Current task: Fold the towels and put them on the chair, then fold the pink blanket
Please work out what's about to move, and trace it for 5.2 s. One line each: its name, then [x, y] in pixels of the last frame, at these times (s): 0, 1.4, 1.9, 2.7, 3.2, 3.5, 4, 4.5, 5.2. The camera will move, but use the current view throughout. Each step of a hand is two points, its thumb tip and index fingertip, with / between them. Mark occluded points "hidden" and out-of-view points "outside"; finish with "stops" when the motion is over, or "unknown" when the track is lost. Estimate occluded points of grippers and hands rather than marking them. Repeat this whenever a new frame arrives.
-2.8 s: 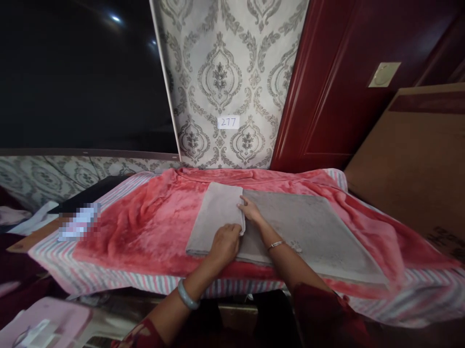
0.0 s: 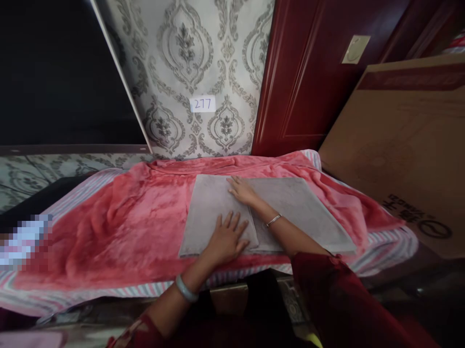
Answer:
gray towel: [260, 215] [260, 215] [260, 215] [260, 215] [261, 212] [262, 209] [217, 220] stops
left hand: [245, 240]/[246, 221] [228, 264]/[235, 237] [227, 266]/[234, 238] [218, 268]/[219, 238] [187, 235]/[185, 224] [194, 236]/[191, 226] [142, 239]/[141, 231] [201, 246]/[201, 225] [211, 256]/[219, 236]
right hand: [229, 191]/[226, 180] [213, 194]/[210, 186] [214, 187]/[212, 179] [197, 187]/[194, 182] [211, 185]/[210, 179] [215, 181]/[214, 179] [185, 182]/[183, 178] [186, 196]/[182, 188] [193, 189]/[192, 182]

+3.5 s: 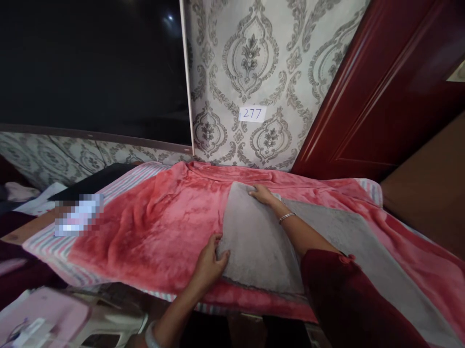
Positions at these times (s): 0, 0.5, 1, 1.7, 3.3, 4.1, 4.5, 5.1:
gray towel: [311, 242] [259, 243] [256, 242] [256, 242] [259, 241] [254, 236] [254, 238] [241, 249]
left hand: [228, 251]/[225, 239] [180, 242]/[177, 232] [233, 266]/[236, 241] [242, 280]/[255, 260] [245, 210]/[242, 207] [249, 209]/[248, 199] [262, 234]/[260, 215] [225, 190]/[234, 196]
right hand: [250, 193]/[249, 190] [220, 187]/[218, 183] [220, 202]/[217, 193] [227, 196]/[226, 188] [341, 252]/[335, 242] [344, 252]/[337, 240] [346, 260]/[337, 252] [232, 207]/[228, 198]

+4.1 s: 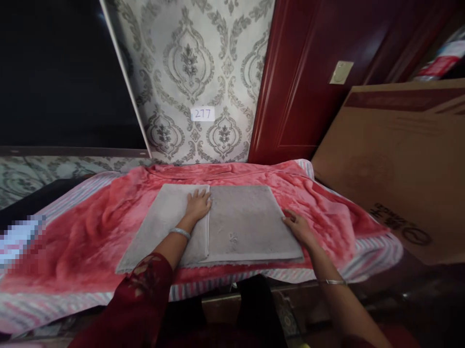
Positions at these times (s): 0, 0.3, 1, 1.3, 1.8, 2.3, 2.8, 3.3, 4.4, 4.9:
gray towel: [215, 222] [213, 223] [192, 230] [190, 229] [189, 226] [188, 227] [189, 227] [182, 227] stops
left hand: [210, 201]/[210, 193] [223, 220]/[221, 204] [181, 187]/[193, 191] [180, 204]/[181, 207] [173, 208]/[176, 203] [164, 224]/[162, 210] [160, 227]/[162, 212] [186, 241]/[189, 229] [191, 253]/[191, 232] [177, 253]/[175, 231]
right hand: [282, 218]/[280, 211] [282, 223]/[278, 219] [184, 199]/[183, 192] [175, 221]/[174, 211] [217, 209]/[218, 202] [217, 215]/[222, 205] [217, 217]/[223, 204] [203, 218]/[198, 206] [186, 200]/[185, 192] [169, 208]/[164, 200]

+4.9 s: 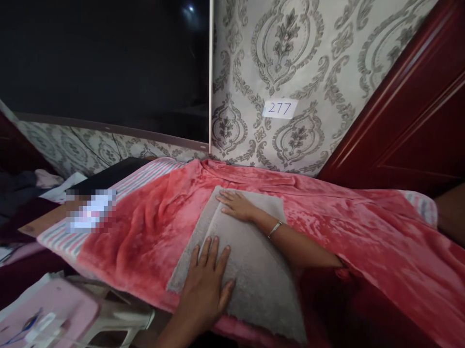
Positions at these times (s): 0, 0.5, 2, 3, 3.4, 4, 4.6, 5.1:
left hand: [229, 277]/[230, 248] [225, 274]/[230, 248] [285, 326]/[300, 296] [244, 304]/[250, 273] [245, 300]/[249, 272] [238, 330]/[246, 306] [229, 328]/[242, 308] [207, 309]/[215, 291]
right hand: [220, 211]/[215, 199] [224, 195]/[221, 185] [261, 200]/[257, 191] [223, 210]/[220, 198] [224, 201]/[224, 191] [234, 298]/[221, 267] [237, 256]/[227, 235] [205, 278]/[197, 251]

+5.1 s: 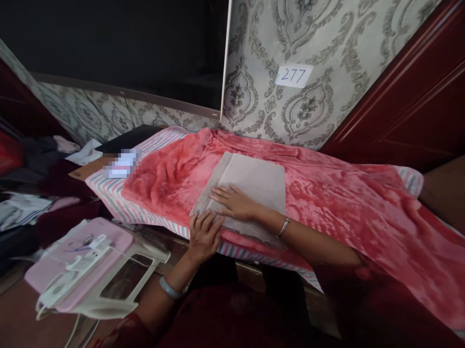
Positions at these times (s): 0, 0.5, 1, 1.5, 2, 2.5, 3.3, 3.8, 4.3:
left hand: [217, 231]/[223, 219] [220, 230]/[227, 217] [256, 245]/[266, 234] [248, 241]/[258, 230] [233, 234]/[238, 224] [222, 223]/[227, 215] [216, 222]/[223, 215] [215, 221]/[222, 215] [253, 234]/[262, 223]
right hand: [215, 213]/[208, 197] [242, 190]/[237, 177] [252, 220]/[243, 205] [250, 204]/[244, 191] [239, 193]/[233, 181] [221, 208]/[209, 198] [228, 165]/[226, 157] [229, 163]/[227, 153] [247, 200]/[239, 187]

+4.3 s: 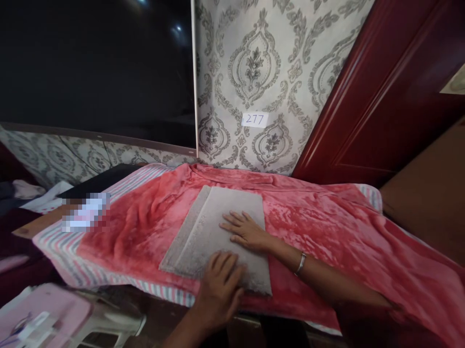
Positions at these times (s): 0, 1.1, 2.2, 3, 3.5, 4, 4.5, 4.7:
left hand: [234, 286]/[242, 269] [246, 288]/[254, 272] [267, 295]/[270, 277] [269, 299]/[273, 280] [207, 262]/[216, 247] [203, 270]/[212, 251] [206, 271]/[212, 252] [207, 272]/[212, 252]
right hand: [228, 240]/[219, 226] [232, 204]/[229, 195] [244, 205]/[241, 196] [247, 202]/[244, 193] [209, 230]/[198, 219] [198, 207]/[195, 199] [201, 199]/[199, 192] [199, 210]/[192, 201]

